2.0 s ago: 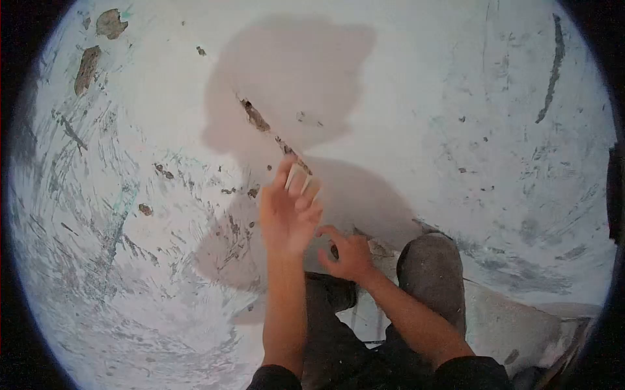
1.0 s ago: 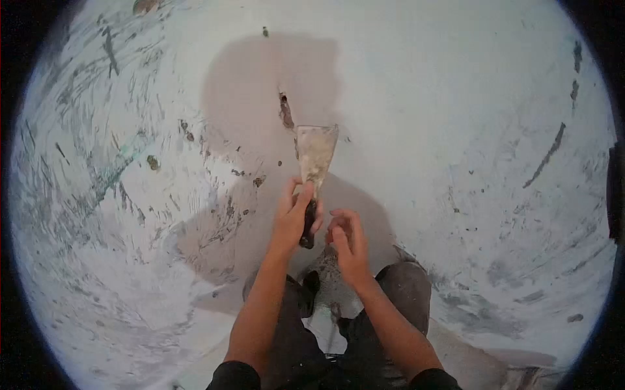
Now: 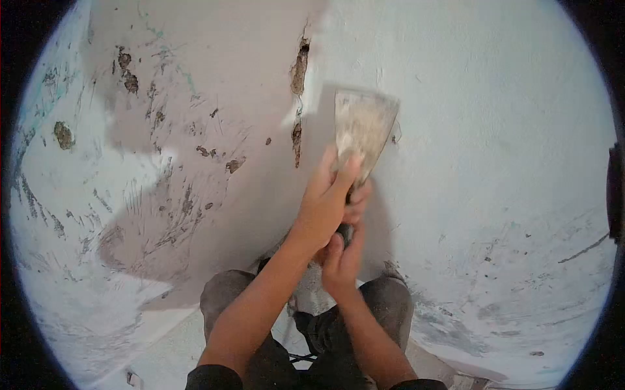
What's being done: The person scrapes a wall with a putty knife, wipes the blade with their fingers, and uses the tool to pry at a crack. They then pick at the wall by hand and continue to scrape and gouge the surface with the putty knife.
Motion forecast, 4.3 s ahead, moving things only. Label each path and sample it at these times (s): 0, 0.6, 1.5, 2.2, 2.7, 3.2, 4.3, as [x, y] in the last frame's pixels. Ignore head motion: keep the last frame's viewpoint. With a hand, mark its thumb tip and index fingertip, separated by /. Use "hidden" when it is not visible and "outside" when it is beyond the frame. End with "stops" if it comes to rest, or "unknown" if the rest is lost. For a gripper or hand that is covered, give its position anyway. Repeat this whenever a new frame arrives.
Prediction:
metal putty knife with black handle: [357, 168] [382, 202] [381, 192] [368, 181] [377, 184] stops
left hand: [363, 151]/[365, 152] [376, 185]/[386, 192] [376, 171]/[381, 190] [364, 166]/[373, 178] [373, 160]/[379, 175] [376, 165]/[382, 182] [375, 163]/[385, 179]
right hand: [334, 232]/[343, 215] [326, 261]/[342, 237] [327, 252]/[342, 235] [324, 250]/[341, 230] [333, 245]/[345, 227] [338, 251]/[351, 230] [333, 253]/[354, 229]

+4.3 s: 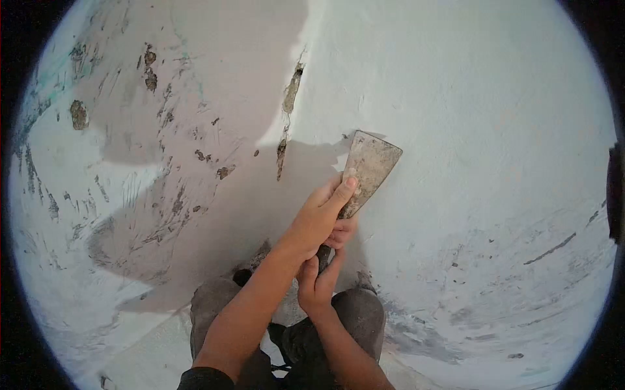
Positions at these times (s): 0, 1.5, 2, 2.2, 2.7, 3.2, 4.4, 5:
metal putty knife with black handle: [354, 195] [351, 196] [367, 196] [365, 200] [353, 201] [356, 207] [347, 207] [341, 203]
left hand: [353, 177]/[361, 191] [351, 167]/[357, 185] [359, 170]/[372, 193] [358, 173]/[358, 171] [362, 206]/[351, 148] [366, 206]/[350, 148] [358, 195]/[346, 141] [353, 204]/[337, 154]
right hand: [311, 258]/[330, 237] [295, 263]/[322, 238] [336, 258]/[367, 229] [338, 256]/[369, 229] [341, 258]/[357, 228] [364, 263]/[365, 230] [343, 253]/[358, 223] [348, 253]/[360, 223]

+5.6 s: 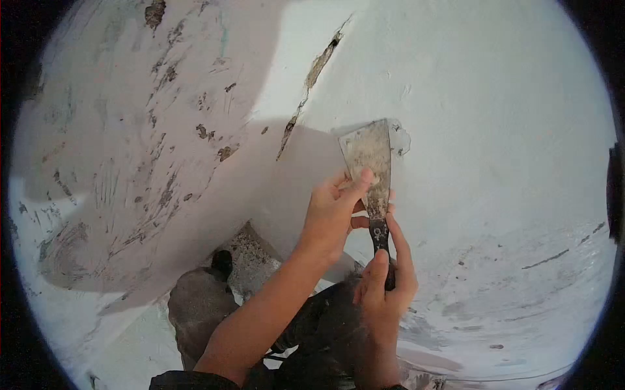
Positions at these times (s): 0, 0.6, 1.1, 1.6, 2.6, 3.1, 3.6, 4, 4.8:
metal putty knife with black handle: [376, 198] [371, 204] [364, 198] [359, 197] [367, 200] [364, 191] [387, 230] [402, 270] [432, 214]
left hand: [369, 169]/[375, 174] [367, 167]/[375, 180] [356, 155]/[367, 179] [354, 159]/[362, 173] [359, 159]/[369, 172] [354, 157]/[367, 166] [376, 186]/[375, 176] [362, 241]/[356, 244] [322, 204]/[325, 214]
right hand: [379, 249]/[388, 220] [364, 262]/[376, 233] [363, 259]/[375, 227] [364, 257]/[373, 227] [368, 257]/[376, 227] [359, 246]/[366, 222] [394, 287]/[402, 259] [489, 306]/[443, 306] [499, 76]/[453, 195]

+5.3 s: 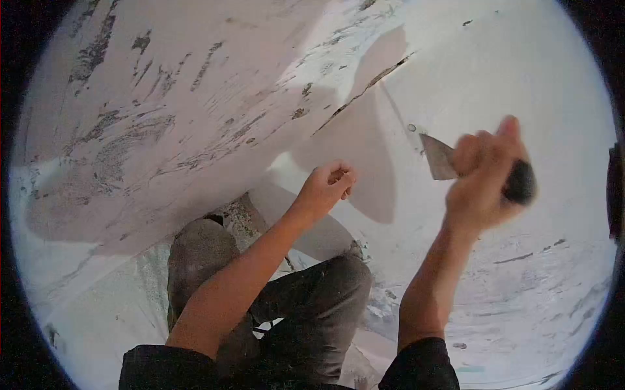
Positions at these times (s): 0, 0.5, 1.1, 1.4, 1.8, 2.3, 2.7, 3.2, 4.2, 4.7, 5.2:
metal putty knife with black handle: [456, 164] [422, 161] [460, 170] [463, 168] [456, 164] [407, 230] [375, 213] [366, 224] [366, 199] [340, 166] [326, 156]
left hand: [356, 174]/[354, 182] [355, 174]/[351, 182] [355, 176]/[352, 185] [354, 174]/[350, 183] [353, 172]/[351, 181] [348, 171]/[347, 179] [347, 172]/[340, 169] [335, 184]/[328, 186] [331, 144]/[322, 130] [347, 148]/[327, 104] [340, 144]/[310, 112]
right hand: [501, 123]/[473, 155] [457, 104]/[439, 133] [499, 126]/[474, 164] [502, 124]/[477, 166] [483, 113]/[467, 158] [386, 195]/[389, 219] [410, 196]/[388, 218] [362, 234]/[359, 235] [406, 230]/[355, 197] [326, 211]/[328, 184] [323, 203]/[336, 170]

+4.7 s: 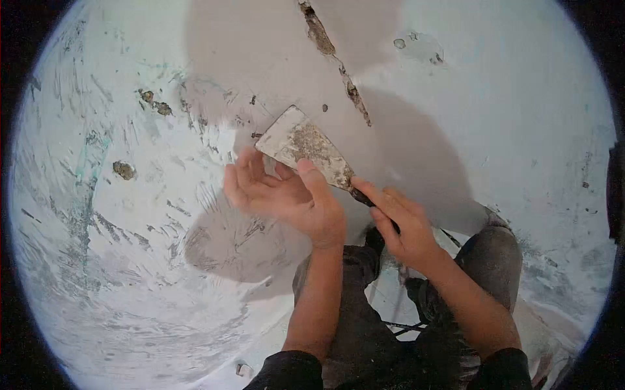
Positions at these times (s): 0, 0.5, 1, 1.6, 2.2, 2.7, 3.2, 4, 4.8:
metal putty knife with black handle: [332, 171] [327, 165] [310, 139] [320, 157] stops
left hand: [301, 162]/[228, 166] [323, 147]/[289, 139] [308, 122]/[315, 125] [314, 147]/[332, 155] [301, 152]/[316, 141] [308, 151]/[325, 144] [300, 151]/[322, 145] [301, 150]/[319, 142] [300, 152]/[322, 149]
right hand: [375, 213]/[360, 184] [362, 207]/[349, 169] [343, 192]/[338, 155] [355, 206]/[342, 173] [347, 202]/[344, 167] stops

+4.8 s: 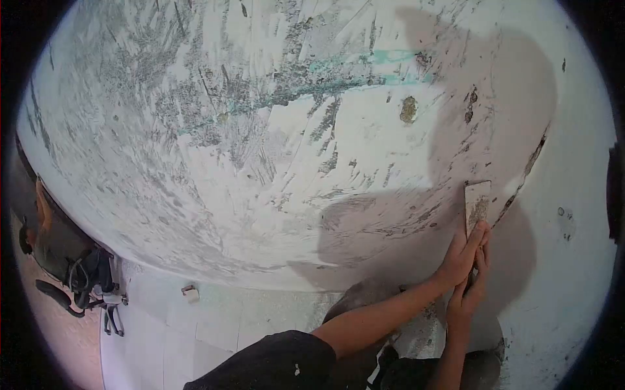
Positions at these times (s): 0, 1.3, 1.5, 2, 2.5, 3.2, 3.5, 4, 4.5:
metal putty knife with black handle: [476, 232] [476, 233] [480, 228] [484, 231] [476, 229] [483, 231] [488, 230] [483, 231] [476, 228]
left hand: [480, 220]/[485, 228] [486, 219]/[485, 235] [490, 212]/[489, 229] [497, 216]/[493, 231] [486, 220]/[483, 224] [493, 217]/[490, 237] [498, 216]/[494, 231] [491, 217]/[486, 234] [484, 218]/[480, 237]
right hand: [467, 270]/[479, 247] [468, 276]/[478, 252] [474, 270]/[486, 245] [478, 276]/[493, 249] [470, 276]/[486, 251] [477, 283]/[492, 252] [478, 281]/[494, 250] [469, 279]/[490, 251] [464, 283]/[481, 255]

